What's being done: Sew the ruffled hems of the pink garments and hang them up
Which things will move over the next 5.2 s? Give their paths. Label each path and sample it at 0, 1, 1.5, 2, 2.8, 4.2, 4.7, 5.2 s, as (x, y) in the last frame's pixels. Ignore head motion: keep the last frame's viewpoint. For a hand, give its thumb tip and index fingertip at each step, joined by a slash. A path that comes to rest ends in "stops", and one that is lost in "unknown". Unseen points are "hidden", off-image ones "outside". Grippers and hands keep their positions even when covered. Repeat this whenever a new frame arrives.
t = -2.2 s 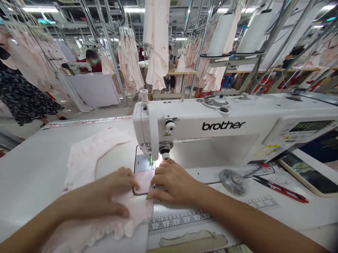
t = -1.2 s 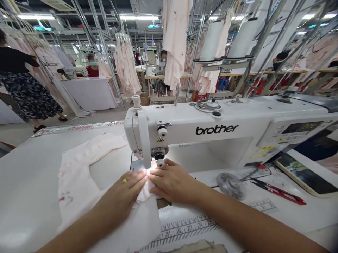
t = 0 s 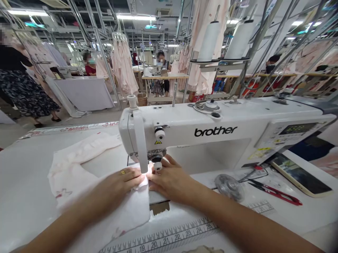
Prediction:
small pink ruffled fabric piece: (92, 183) (93, 178) (94, 190) (93, 233) (107, 226) (122, 219) (112, 230) outside
left hand: (131, 183)/(148, 179) (127, 178)/(145, 171) (94, 169)/(99, 167) outside/(115, 241) (140, 228)/(146, 188) (93, 203)/(99, 175) unknown
right hand: (149, 187)/(153, 180) (148, 186)/(156, 181) (145, 190)/(150, 184) (131, 242)/(127, 214) (142, 199)/(145, 188) (146, 194)/(142, 192) (144, 196)/(139, 195) unknown

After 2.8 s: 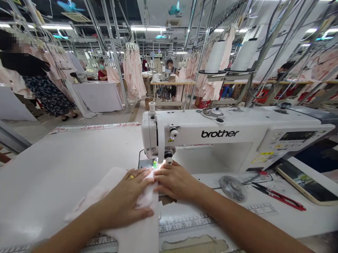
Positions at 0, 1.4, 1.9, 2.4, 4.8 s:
small pink ruffled fabric piece: (127, 207) (137, 205) (129, 213) outside hidden
left hand: (153, 214)/(157, 182) (118, 186)/(122, 165) unknown

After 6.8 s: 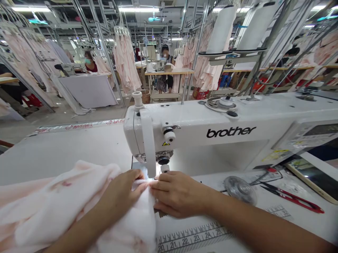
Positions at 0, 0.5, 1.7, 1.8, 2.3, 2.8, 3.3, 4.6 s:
large pink garment panel: (79, 204) (83, 204) (84, 206) (81, 210) (86, 212) (83, 204) (81, 200) (81, 200)
left hand: (144, 181)/(142, 185) (141, 180)/(140, 185) (140, 229)/(151, 202) (136, 229)/(149, 219) (132, 216)/(145, 206) (140, 208)/(154, 203) (146, 206)/(155, 187) (135, 193)/(142, 190)
right hand: (155, 210)/(157, 198) (154, 203)/(157, 197) (160, 225)/(169, 204) (160, 249)/(170, 229) outside (156, 237)/(165, 238) (157, 223)/(161, 221) (157, 209)/(161, 208)

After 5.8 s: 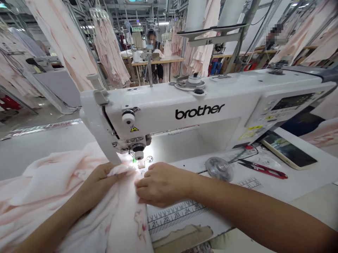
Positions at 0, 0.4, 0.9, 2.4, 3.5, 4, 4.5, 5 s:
small pink ruffled fabric piece: (132, 218) (134, 222) (131, 220) outside hidden hidden hidden hidden
large pink garment panel: (63, 190) (65, 192) (48, 196) outside outside outside (6, 251) (37, 214)
left hand: (127, 170)/(124, 180) (128, 186)/(138, 182) (122, 185)/(138, 176) (64, 217)/(86, 184) unknown
right hand: (140, 200)/(149, 195) (143, 202)/(150, 196) (140, 181)/(141, 176) outside outside outside outside outside

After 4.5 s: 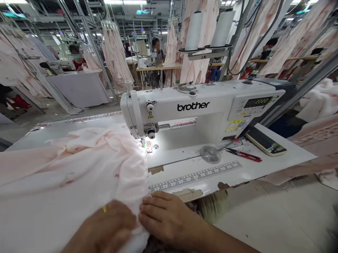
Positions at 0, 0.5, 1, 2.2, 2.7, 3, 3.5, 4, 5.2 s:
small pink ruffled fabric piece: hidden hidden hidden hidden hidden hidden hidden (149, 192) (137, 183)
large pink garment panel: (77, 183) (86, 170) (94, 160) (95, 159) (92, 161) (91, 160) (85, 167) (86, 159) (89, 157)
right hand: (145, 221)/(142, 218) (157, 211)/(148, 214) (154, 205)/(155, 206) (151, 184)/(153, 186) (149, 171)/(152, 174) (148, 167)/(148, 169) (147, 169)/(149, 172) (147, 161)/(150, 167) (147, 155)/(149, 157)

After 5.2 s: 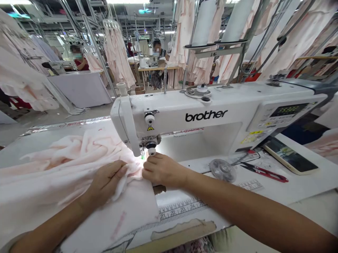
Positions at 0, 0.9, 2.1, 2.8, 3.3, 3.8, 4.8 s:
small pink ruffled fabric piece: (132, 211) (139, 210) (139, 210) (135, 212) (126, 203) (133, 194) hidden
large pink garment panel: (71, 179) (81, 178) (80, 180) (76, 180) (69, 172) (73, 175) (75, 180)
left hand: (128, 167)/(120, 180) (143, 176)/(137, 170) (135, 182)/(148, 177) (131, 182)/(147, 177) (134, 169)/(146, 167) (130, 172)/(142, 165) (138, 186)/(146, 186)
right hand: (145, 171)/(148, 173) (154, 181)/(156, 183) (154, 182)/(158, 182) (151, 178)/(154, 177) (148, 176)/(148, 166) (150, 188)/(144, 179) (153, 204)/(157, 197)

